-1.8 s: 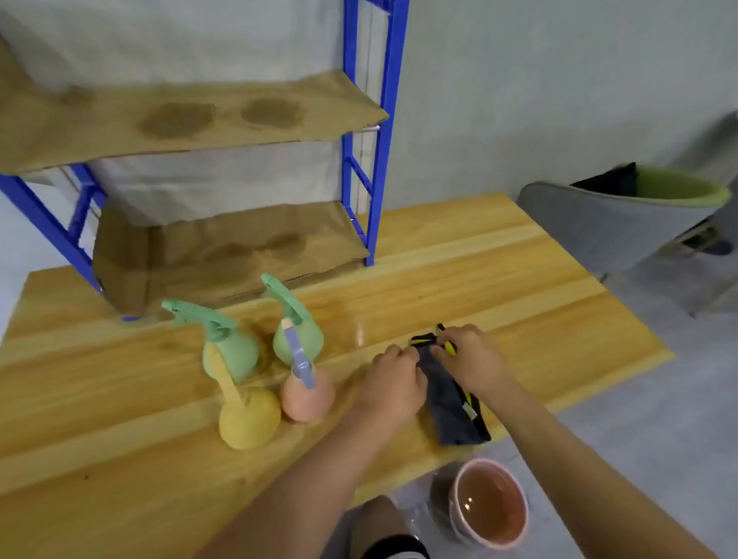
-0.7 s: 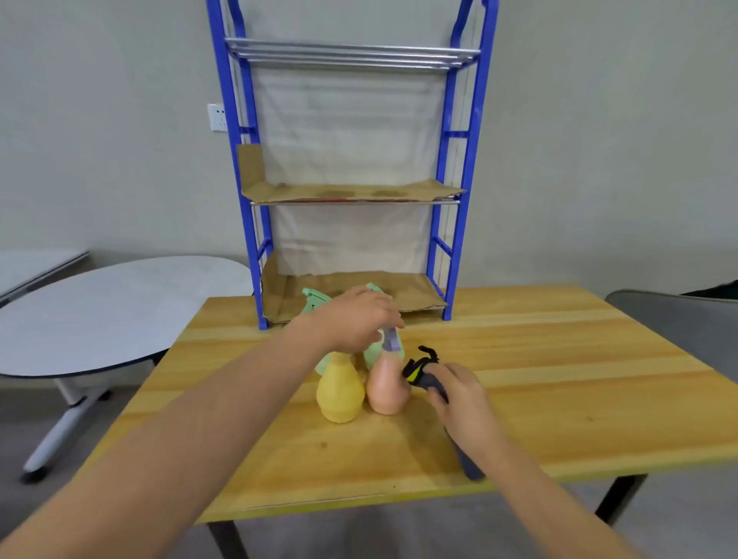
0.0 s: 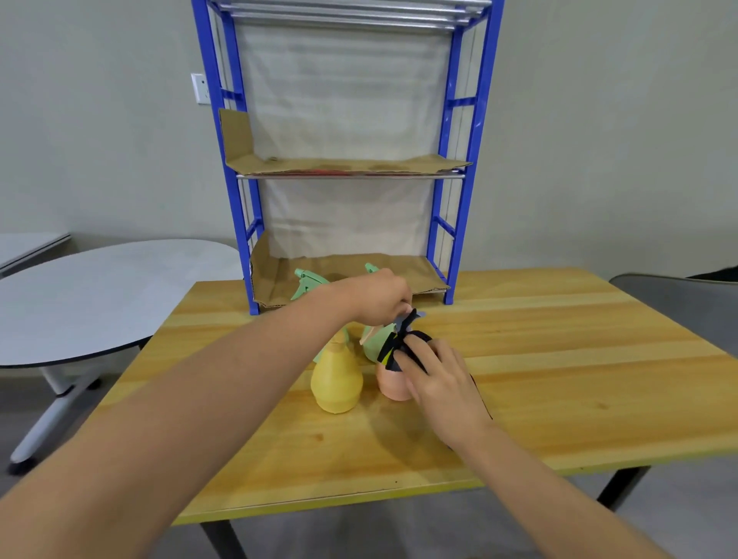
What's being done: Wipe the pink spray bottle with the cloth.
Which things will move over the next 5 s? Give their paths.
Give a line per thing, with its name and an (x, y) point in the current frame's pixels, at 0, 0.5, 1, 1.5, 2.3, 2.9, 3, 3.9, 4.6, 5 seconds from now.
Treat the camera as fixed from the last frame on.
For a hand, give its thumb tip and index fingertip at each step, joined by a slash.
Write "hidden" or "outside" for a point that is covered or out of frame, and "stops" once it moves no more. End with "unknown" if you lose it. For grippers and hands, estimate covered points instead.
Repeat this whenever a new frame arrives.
pink spray bottle: (392, 380) (402, 350) (402, 351) (402, 357) (397, 368) (400, 368) (397, 365) (403, 348) (407, 338) (400, 393)
dark grey and yellow cloth: (404, 348) (397, 368) (401, 371) (408, 377) (425, 377) (427, 389) (414, 387) (397, 377) (386, 356) (397, 355)
left hand: (405, 304)/(394, 318) (406, 310)/(400, 324) (409, 309)/(412, 314) (410, 310)/(414, 313) (411, 309)/(416, 309) (410, 308)/(413, 310) (411, 307)/(412, 312) (408, 308)/(400, 324) (412, 311)/(397, 332) (411, 310)/(408, 326)
right hand: (423, 377)/(404, 353) (411, 383)/(395, 371) (408, 398)/(390, 387) (422, 393)/(406, 386) (444, 395)/(430, 379) (445, 401)/(431, 385) (435, 403)/(421, 385) (414, 396)/(398, 387) (396, 387)/(392, 378) (419, 378)/(402, 367)

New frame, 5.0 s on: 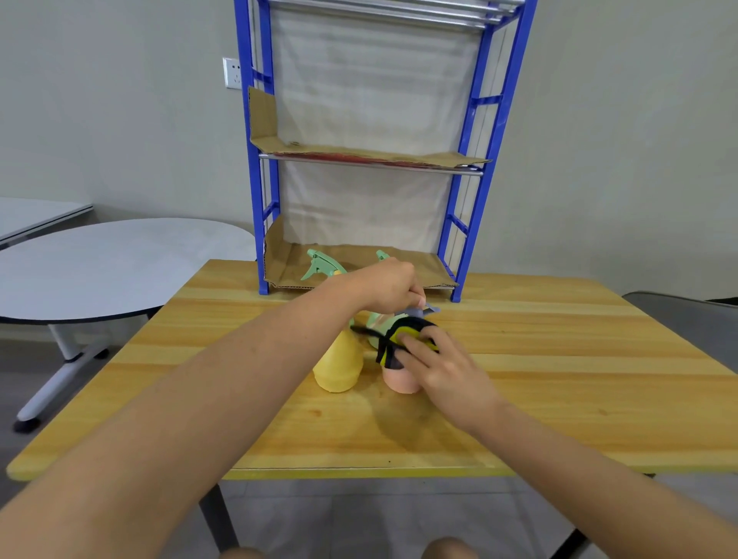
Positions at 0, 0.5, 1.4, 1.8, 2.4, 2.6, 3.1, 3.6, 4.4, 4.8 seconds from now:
pink spray bottle: (400, 378) (404, 378) (399, 380) (396, 378) (401, 378) (403, 380) (416, 325) (396, 384) (407, 373) (417, 360)
dark grey and yellow cloth: (401, 339) (412, 341) (396, 330) (390, 330) (390, 330) (392, 334) (368, 354) (381, 352) (411, 337) (484, 347)
left hand: (419, 296)/(414, 311) (421, 300)/(424, 303) (407, 290)/(399, 304) (405, 291)/(387, 305) (403, 288)/(394, 303) (406, 288)/(395, 304) (406, 290)/(397, 303) (404, 291)/(396, 303) (412, 290)/(409, 304) (414, 298)/(413, 296)
right hand: (421, 363)/(404, 351) (428, 371)/(411, 356) (403, 358)/(388, 337) (403, 346)/(384, 331) (414, 365)/(390, 342) (418, 362)/(393, 345) (387, 368)/(373, 351) (403, 370)/(385, 347) (421, 338)/(410, 318) (489, 315)/(469, 307)

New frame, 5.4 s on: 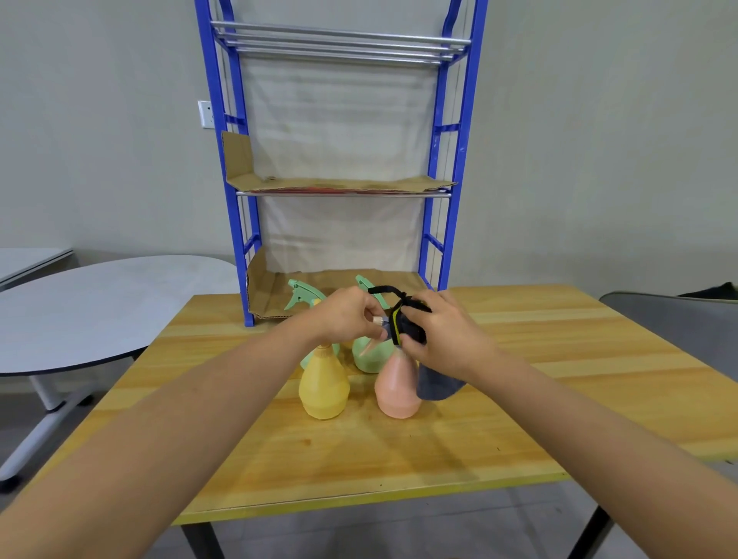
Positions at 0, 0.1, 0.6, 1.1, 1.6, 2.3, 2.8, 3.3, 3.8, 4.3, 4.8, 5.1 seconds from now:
pink spray bottle: (398, 382) (397, 381) (402, 382) (403, 383) (403, 383) (393, 390) (390, 390) (375, 383) (366, 385) (374, 367) (372, 373) (367, 403)
dark grey and yellow cloth: (427, 360) (428, 362) (437, 347) (434, 354) (483, 379) (477, 418) (472, 427) (433, 383) (389, 377) (406, 386) (382, 406) (383, 372)
left hand: (386, 335)/(382, 328) (387, 336)/(382, 328) (388, 337)/(381, 329) (388, 338)/(377, 335) (383, 332)/(391, 324) (408, 325)/(405, 327) (404, 330)/(406, 324) (392, 322)/(394, 316) (391, 321)/(396, 319) (402, 323)/(404, 320) stops
right hand: (407, 334)/(406, 312) (405, 342)/(405, 312) (405, 311)/(398, 301) (405, 324)/(397, 305) (464, 344)/(453, 331) (457, 391)/(452, 372) (459, 402)/(460, 400) (430, 355)/(427, 340) (398, 407)/(386, 381) (378, 415)/(367, 399) (391, 437)/(377, 412) (393, 386)/(370, 375)

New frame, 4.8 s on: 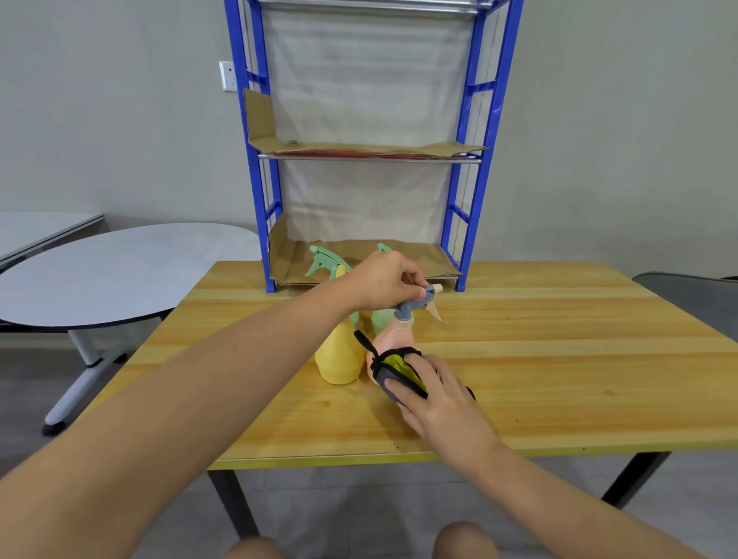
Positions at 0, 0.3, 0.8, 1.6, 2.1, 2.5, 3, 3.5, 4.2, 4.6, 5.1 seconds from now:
pink spray bottle: (392, 340) (386, 368) (376, 376) (388, 371) (392, 360) (387, 359) (391, 355) (384, 371) (391, 356) stops
dark grey and yellow cloth: (401, 372) (404, 338) (386, 332) (394, 345) (418, 343) (418, 355) (425, 376) (383, 336) (432, 315) (465, 296) (407, 288)
left hand: (423, 289)/(425, 287) (425, 290)/(427, 289) (418, 290)/(420, 290) (413, 293)/(419, 290) (412, 294)/(418, 292) (410, 293)/(417, 292) (412, 292)/(418, 292) (411, 290)/(414, 293) (411, 290)/(415, 296) (402, 318)/(403, 287) (403, 316)/(387, 285)
right hand: (409, 402)/(397, 378) (413, 353)/(391, 341) (388, 351)/(383, 343) (418, 360)/(399, 357) (429, 366)/(414, 358) (433, 370)/(416, 358) (445, 394)/(428, 384) (410, 354)/(387, 347) (456, 335)/(439, 327) (482, 307)/(462, 300) (425, 307)/(402, 302)

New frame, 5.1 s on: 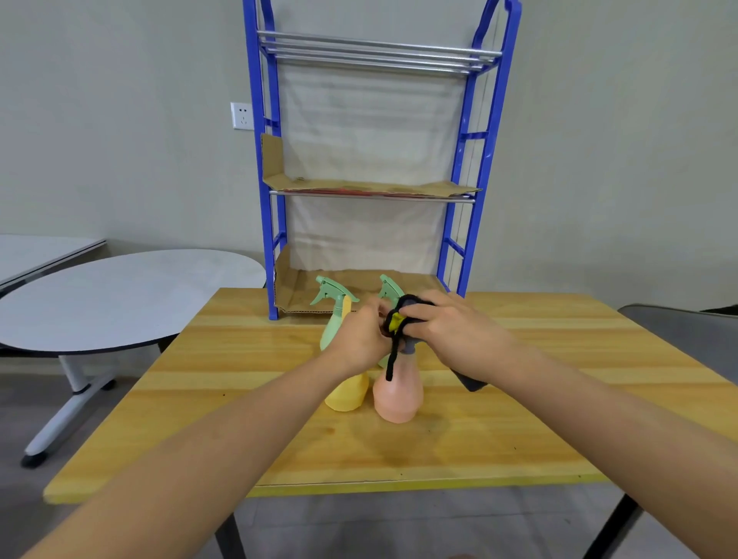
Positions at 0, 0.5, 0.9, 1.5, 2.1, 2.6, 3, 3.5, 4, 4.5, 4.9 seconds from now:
pink spray bottle: (398, 385) (402, 384) (409, 383) (420, 359) (426, 374) (426, 365) (414, 356) (425, 341) (420, 337) (420, 319) (417, 317)
dark grey and yellow cloth: (411, 318) (469, 334) (477, 409) (472, 418) (468, 404) (470, 405) (455, 404) (470, 392) (468, 390) (457, 371) (465, 369)
left hand: (407, 345)/(391, 315) (410, 344)/(401, 324) (418, 370)/(392, 334) (429, 328)/(419, 325) (440, 324)/(445, 340) (424, 340)/(431, 334) (420, 319)/(419, 317) (432, 338)/(426, 324) (429, 325)/(428, 323) (432, 321)/(425, 323) (426, 317)/(422, 320)
right hand: (427, 337)/(405, 331) (475, 341)/(452, 326) (489, 423)/(467, 409) (471, 413)/(459, 392) (469, 399)/(459, 379) (473, 392)/(468, 367) (458, 404)/(450, 384) (474, 385)/(470, 363) (473, 375)/(469, 353) (458, 377)/(451, 358) (463, 365)/(456, 347)

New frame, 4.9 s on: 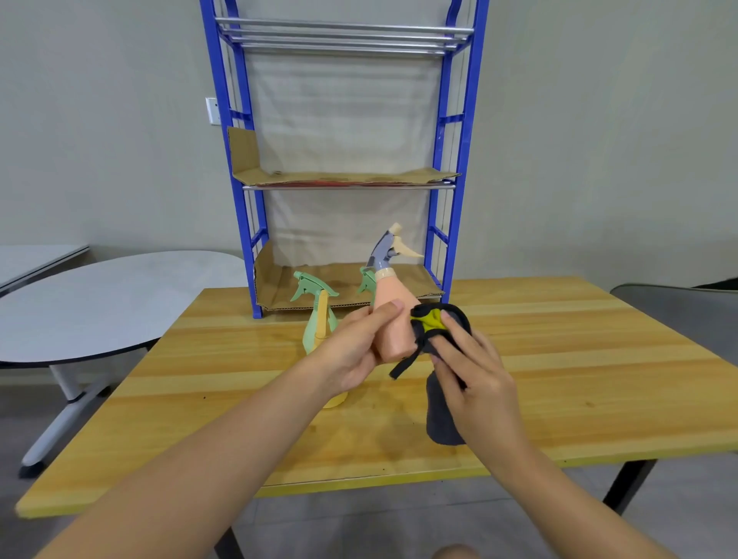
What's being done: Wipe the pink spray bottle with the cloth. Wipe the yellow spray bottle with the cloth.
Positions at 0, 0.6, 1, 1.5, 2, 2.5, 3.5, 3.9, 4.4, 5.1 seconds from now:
pink spray bottle: (393, 309) (384, 297) (398, 309) (412, 304) (411, 303) (385, 286) (141, 354) (179, 326) stops
dark grey and yellow cloth: (441, 360) (413, 354) (421, 358) (428, 358) (435, 351) (419, 343) (241, 393) (237, 383) (248, 397) (392, 423)
yellow spray bottle: (322, 334) (322, 334) (322, 334) (322, 334) (322, 334) (322, 334) (322, 334) (322, 334) (322, 334) (325, 365)
left hand: (401, 308)/(400, 311) (405, 307)/(397, 313) (393, 282)/(400, 300) (407, 273)/(409, 294) (407, 271)/(407, 289) (381, 258)/(380, 269) (160, 358)/(139, 342) (195, 337)/(177, 316) (174, 335)/(161, 325) (332, 311)/(320, 327)
right hand: (438, 356)/(430, 337) (421, 376)/(406, 361) (438, 382)/(420, 368) (445, 375)/(429, 361) (452, 371)/(436, 358) (435, 361)/(413, 346) (231, 361)/(205, 353) (226, 356)/(208, 353) (237, 363)/(214, 361) (379, 390)/(356, 384)

